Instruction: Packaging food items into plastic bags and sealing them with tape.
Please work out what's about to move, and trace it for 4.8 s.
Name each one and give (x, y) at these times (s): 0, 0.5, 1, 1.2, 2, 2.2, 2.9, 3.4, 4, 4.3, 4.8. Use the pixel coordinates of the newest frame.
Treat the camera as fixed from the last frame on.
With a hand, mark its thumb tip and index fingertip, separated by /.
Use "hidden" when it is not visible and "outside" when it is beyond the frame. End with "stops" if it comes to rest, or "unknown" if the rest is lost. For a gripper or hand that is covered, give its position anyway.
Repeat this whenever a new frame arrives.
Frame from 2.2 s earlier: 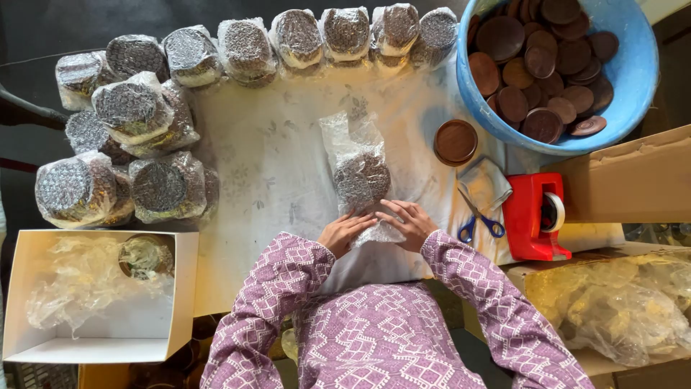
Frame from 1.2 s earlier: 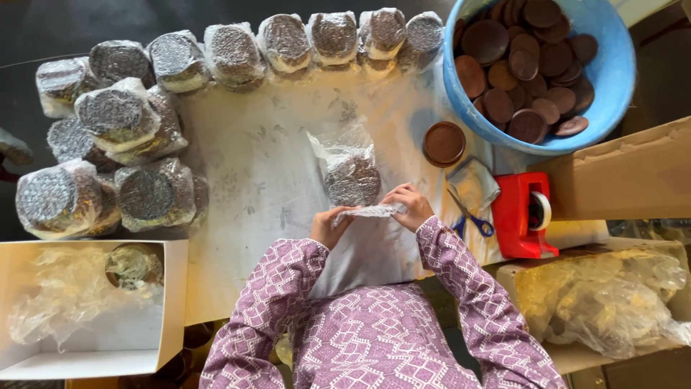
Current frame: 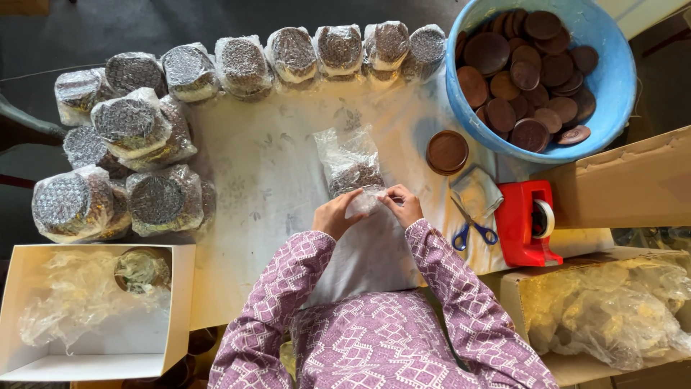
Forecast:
left hand: (366, 215)/(360, 187) (369, 216)/(377, 195) (369, 207)/(375, 182) (368, 192)/(367, 174) (350, 218)/(339, 206) (352, 218)/(348, 213) (365, 216)/(357, 206) (358, 204)/(354, 200) (358, 200)/(357, 198) (358, 199)/(342, 189) (359, 198)/(345, 192)
right hand: (380, 197)/(382, 196) (377, 197)/(385, 191) (368, 216)/(369, 201) (366, 208)/(372, 203) (368, 208)/(371, 205) (371, 208)/(372, 203) (374, 209)/(373, 202) (369, 204)/(371, 198) (370, 198)/(381, 188) (371, 197)/(372, 187) (362, 208)/(367, 201)

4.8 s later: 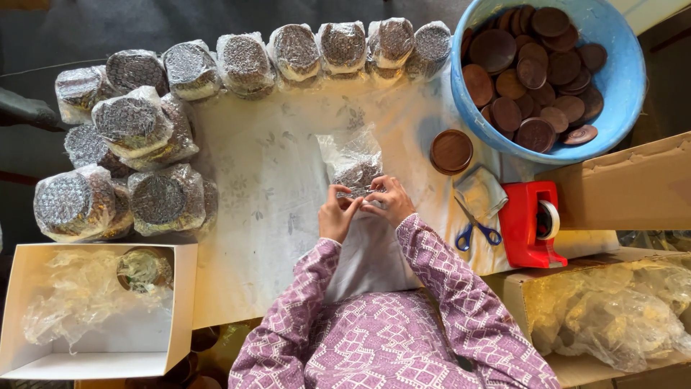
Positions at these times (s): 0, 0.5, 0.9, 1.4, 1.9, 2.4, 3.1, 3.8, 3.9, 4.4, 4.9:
strip of clear tape: hidden hidden hidden hidden hidden hidden hidden hidden hidden (554, 243) (553, 270)
left hand: (361, 198)/(347, 192) (362, 204)/(360, 195) (354, 199)/(342, 194) (356, 201)/(344, 189) (355, 198)/(318, 179) (348, 202)/(343, 190) (383, 229)/(373, 199) (383, 225)/(373, 196) (384, 225)/(374, 196) (382, 228)/(372, 198) (379, 228)/(370, 199)
right hand: (364, 208)/(369, 201) (363, 206)/(371, 200) (367, 206)/(369, 198) (361, 200)/(365, 192) (364, 196)/(373, 186) (365, 193)/(373, 186) (393, 193)/(395, 189) (569, 251)/(575, 248) (562, 250)/(570, 247) (561, 247)/(560, 245) (559, 277)/(574, 273)

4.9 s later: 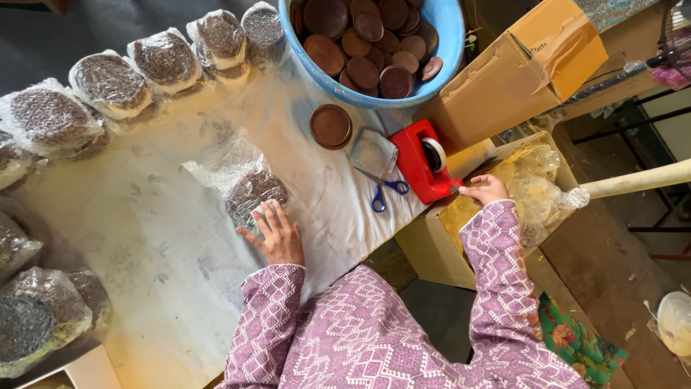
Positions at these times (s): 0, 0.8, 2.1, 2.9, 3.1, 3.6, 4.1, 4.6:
bubble-wrapped jar with brown lid: (254, 194) (249, 194) (249, 180) stops
strip of clear tape: (455, 187) (446, 216) (260, 197) (260, 200) (256, 194) hidden hidden hidden
left hand: (294, 223)/(271, 200) (290, 223)/(268, 200) (269, 212)/(224, 196) (271, 213)/(227, 194) stops
right hand: (461, 190)/(470, 182) (449, 217)/(456, 213) (265, 194)/(269, 186) (263, 196)/(266, 177) (255, 189)/(261, 180) (261, 197)/(262, 180) (261, 195)/(262, 180) (257, 185)/(262, 181)

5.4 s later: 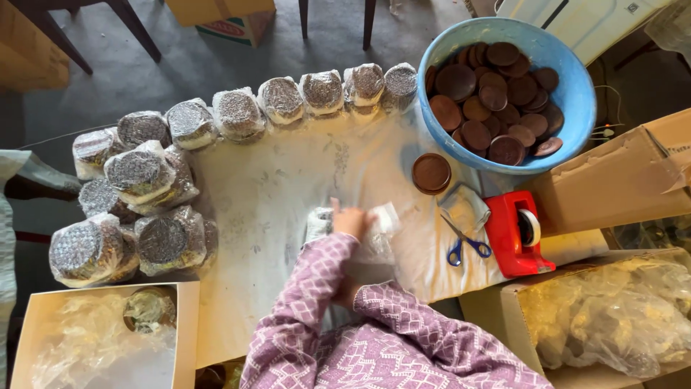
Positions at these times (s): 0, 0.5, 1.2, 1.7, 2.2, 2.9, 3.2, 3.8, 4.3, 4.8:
bubble-wrapped jar with brown lid: (340, 229) (337, 245) (328, 213) (333, 211) (331, 210) (333, 210) stops
left hand: (375, 215)/(364, 219) (354, 285)/(363, 286) (313, 220)/(309, 215) (322, 259)/(303, 242) (317, 251)/(310, 238) (335, 259)/(344, 239) (345, 266)/(347, 255) (331, 292)/(331, 287) (332, 273)/(305, 258) (345, 270)/(316, 257)
right hand: (324, 288)/(325, 272) (363, 319)/(358, 309) (351, 231)/(354, 214) (341, 265)/(357, 220) (364, 248)/(361, 241) (373, 244)/(369, 229) (359, 259)/(350, 245) (368, 287)/(363, 268) (383, 295)/(388, 293) (442, 266)/(451, 266)

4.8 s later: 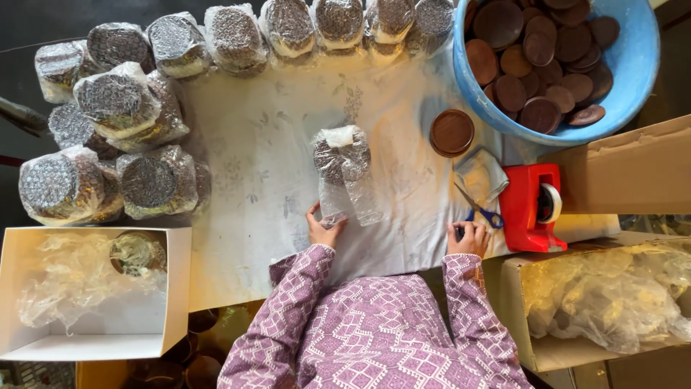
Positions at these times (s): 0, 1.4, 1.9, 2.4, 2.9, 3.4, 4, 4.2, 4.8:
blue-handled scissors: (476, 209) (459, 229) (407, 215) (389, 210) (388, 209) (386, 214) (369, 208) (367, 208) (363, 214)
left hand: (347, 221)/(317, 205) (358, 224)/(360, 223) (359, 222)/(364, 221) (362, 223)/(367, 223) (364, 223)/(368, 225) (333, 217)/(335, 220) (330, 220)/(334, 222) stops
right hand: (448, 226)/(458, 227) (467, 251)/(472, 234) (419, 220)/(421, 220) (404, 209)/(403, 211) (402, 212)/(402, 211) (403, 222)/(403, 217) (377, 212)/(388, 211) (378, 213)/(386, 209) (373, 223)/(384, 217)

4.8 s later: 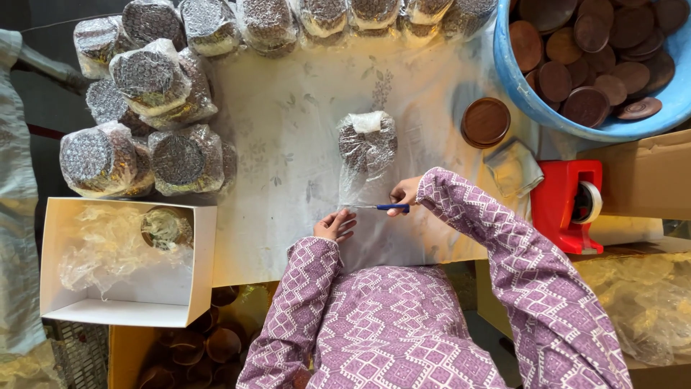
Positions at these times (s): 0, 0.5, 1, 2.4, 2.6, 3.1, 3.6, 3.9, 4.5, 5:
blue-handled scissors: (380, 206) (378, 209) (455, 208) (456, 179) stops
left hand: (344, 211)/(347, 212) (347, 218)/(350, 221) (304, 216)/(299, 216) (186, 226)/(130, 241) (222, 214)/(171, 220) (251, 209)/(207, 205) (255, 209)/(214, 202) (269, 209)/(229, 199) (329, 168)/(322, 154) (362, 182)/(345, 170)
right hand: (390, 216)/(401, 211) (392, 219)/(398, 210) (458, 230)/(461, 222) (519, 381)/(529, 325) (543, 386)/(578, 381) (537, 376)/(579, 377) (518, 372)/(558, 379) (511, 370)/(545, 374) (384, 174)/(396, 154) (384, 208)/(404, 158)

